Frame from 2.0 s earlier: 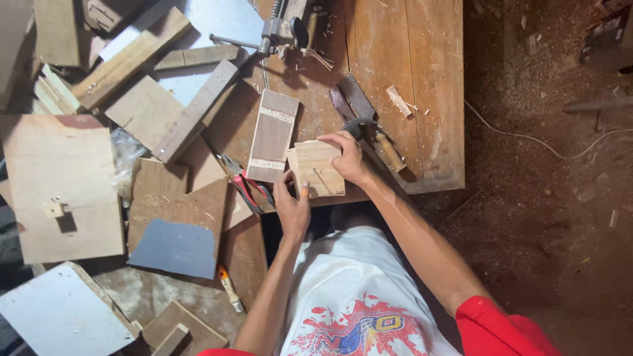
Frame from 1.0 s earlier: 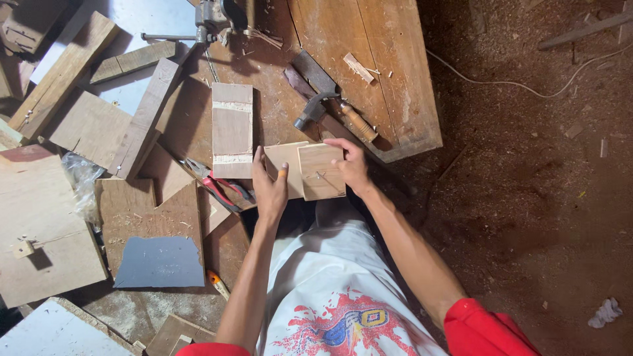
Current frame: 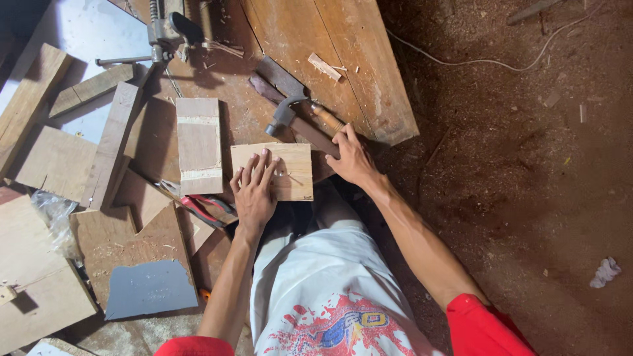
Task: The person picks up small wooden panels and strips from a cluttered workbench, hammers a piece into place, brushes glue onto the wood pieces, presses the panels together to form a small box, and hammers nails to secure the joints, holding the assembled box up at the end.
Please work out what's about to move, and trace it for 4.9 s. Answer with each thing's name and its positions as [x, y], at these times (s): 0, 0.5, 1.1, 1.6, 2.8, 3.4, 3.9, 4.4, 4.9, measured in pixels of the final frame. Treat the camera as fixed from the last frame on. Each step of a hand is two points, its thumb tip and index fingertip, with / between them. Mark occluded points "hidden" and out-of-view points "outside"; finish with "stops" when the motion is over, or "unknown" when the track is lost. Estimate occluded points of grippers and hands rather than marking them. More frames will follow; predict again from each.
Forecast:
small plywood panel with a nail: [290, 172] [291, 170] [293, 164] [293, 161] [294, 155] [292, 160] stops
small plain plywood panel: [247, 164] [248, 160] [248, 155] [248, 154] [247, 149] [247, 150] [247, 158] stops
claw hammer: [310, 133] [319, 181] [303, 205] [317, 195] [308, 193] [343, 160] [338, 171] [324, 173] [315, 179]
left hand: [267, 189]/[275, 158] [273, 182]/[272, 151] [280, 172]/[272, 147] [272, 175]/[272, 146] [272, 172]/[273, 143] [271, 173]/[263, 138] [273, 162]/[253, 138] [278, 168]/[268, 140] [274, 173]/[267, 141]
right hand: [329, 159]/[338, 144] [334, 207]/[339, 202] [321, 218]/[333, 217] [329, 205]/[334, 201] [332, 207]/[333, 203] [347, 182]/[358, 190] [341, 192]/[353, 202] [331, 194]/[341, 196] [333, 198]/[339, 209]

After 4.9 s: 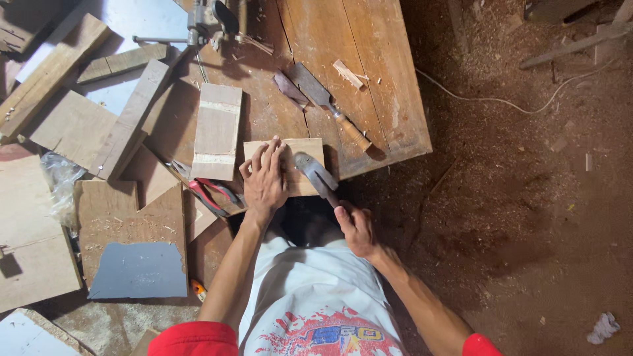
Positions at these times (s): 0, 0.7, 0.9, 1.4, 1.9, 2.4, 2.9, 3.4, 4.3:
small plain plywood panel: [257, 157] [258, 159] [257, 158] [259, 160] [268, 182] [267, 183] [268, 184] [266, 183] [265, 194]
claw hammer: [324, 187] [320, 187] [340, 204] [346, 181] [354, 194] [348, 173] [347, 162] [350, 165] [347, 154]
left hand: [282, 178]/[280, 145] [283, 180]/[283, 143] [283, 184]/[282, 143] [291, 150]/[274, 133] [299, 143]/[264, 133] [301, 139]/[262, 134] [301, 139]/[267, 142] [297, 140]/[272, 140] [273, 148]/[247, 161]
right hand: [338, 211]/[342, 223] [332, 205]/[336, 214] [341, 246]/[343, 229] [357, 200]/[358, 226] [363, 211]/[363, 239] [358, 185]/[357, 214] [356, 172]/[356, 201] [361, 175]/[364, 204] [361, 162]/[365, 191]

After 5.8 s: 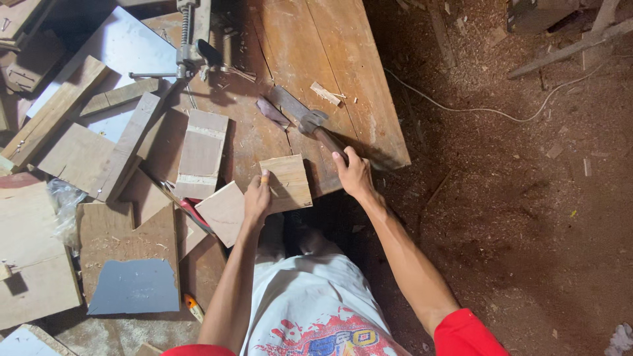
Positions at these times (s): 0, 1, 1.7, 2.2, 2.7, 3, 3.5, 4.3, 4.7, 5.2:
claw hammer: [328, 140] [336, 118] stops
left hand: [267, 162]/[270, 180] [274, 168]/[273, 185] [273, 166]/[272, 183] [276, 176]/[271, 188] [307, 156]/[289, 165] [305, 150]/[291, 171] [294, 146]/[288, 168] [292, 147]/[286, 173] [292, 149]/[288, 174] [295, 144]/[289, 169]
right hand: [335, 152]/[343, 160] [293, 176]/[295, 184] [291, 179]/[303, 183] [297, 183]/[304, 189] [293, 187]/[294, 193] [289, 187]/[298, 183] [293, 188]/[295, 187] [288, 185]/[298, 187] [297, 188]/[301, 188] [293, 182]/[301, 183]

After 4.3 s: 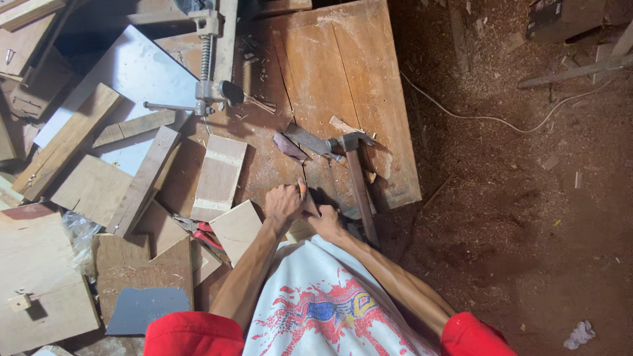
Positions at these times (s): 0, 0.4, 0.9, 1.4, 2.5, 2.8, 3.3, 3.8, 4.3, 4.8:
small plywood panel with a nail: [303, 216] [303, 215] [304, 216] [301, 214] [302, 206] [304, 208] [305, 210] [304, 207] [287, 194] [293, 190]
left hand: [303, 177]/[295, 199] [303, 178]/[297, 200] [307, 174]/[298, 194] [310, 175]/[287, 194] [295, 173]/[291, 194] [294, 176]/[292, 196] [293, 176]/[291, 196] [291, 175]/[290, 196] [269, 155]/[260, 157] [260, 189]/[267, 173]
right hand: [297, 212]/[306, 211] [305, 214]/[308, 212] [302, 208]/[309, 207] [299, 212]/[298, 207] [299, 208]/[307, 209] [303, 209]/[309, 208] [301, 210]/[307, 210] [302, 208]/[305, 204] [287, 205]/[288, 194] [296, 199]/[293, 186]

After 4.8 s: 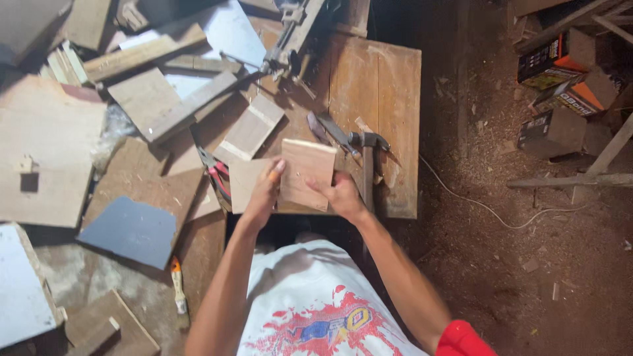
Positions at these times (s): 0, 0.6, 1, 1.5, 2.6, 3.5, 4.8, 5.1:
small plywood panel with a nail: [307, 175] [320, 162] [342, 149] [304, 191] [339, 186] [353, 209] [360, 218] [371, 248]
small plain plywood panel: [247, 183] [247, 183] [247, 183] [247, 183] [262, 186] [226, 207] [284, 199] [297, 205]
left hand: [280, 163]/[287, 157] [264, 152]/[286, 152] [299, 215]/[301, 189] [294, 187]/[274, 163] [251, 199]/[245, 199] [246, 198]/[262, 203] [283, 221]/[261, 218] [294, 245]/[274, 234]
right hand: [309, 180]/[308, 172] [318, 175]/[318, 166] [342, 160]/[344, 149] [315, 195]/[307, 180] [349, 193]/[343, 180] [376, 193]/[350, 203] [400, 219]/[353, 216] [385, 218]/[355, 228]

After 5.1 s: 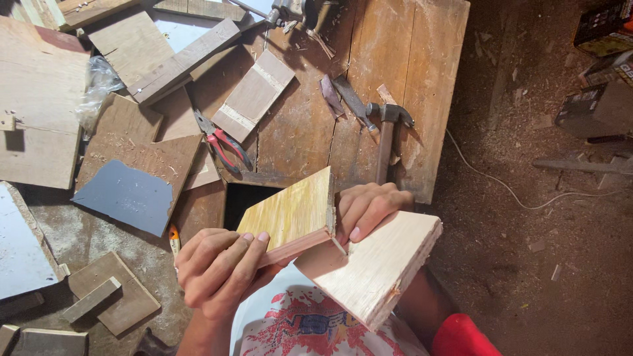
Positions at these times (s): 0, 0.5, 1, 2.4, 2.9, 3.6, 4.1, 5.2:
small plywood panel with a nail: [374, 265] [379, 271] [366, 258] [373, 233] [377, 233] [376, 234] [384, 222] [324, 203]
small plain plywood panel: [290, 218] [288, 219] [258, 198] [204, 190] [226, 186] [245, 162] [313, 176] [297, 192]
left hand: [288, 247]/[265, 236] [288, 252]/[265, 238] [196, 209]/[209, 201] [232, 189]/[251, 201] [236, 174]/[266, 183] [239, 198]/[222, 194] [288, 216]/[254, 197] [292, 183]/[295, 177]
right hand: [395, 236]/[358, 235] [394, 249]/[364, 239] [420, 253]/[358, 234] [432, 238]/[363, 220] [394, 215]/[367, 218] [436, 243]/[363, 218] [446, 232]/[376, 210] [332, 211]/[325, 186]

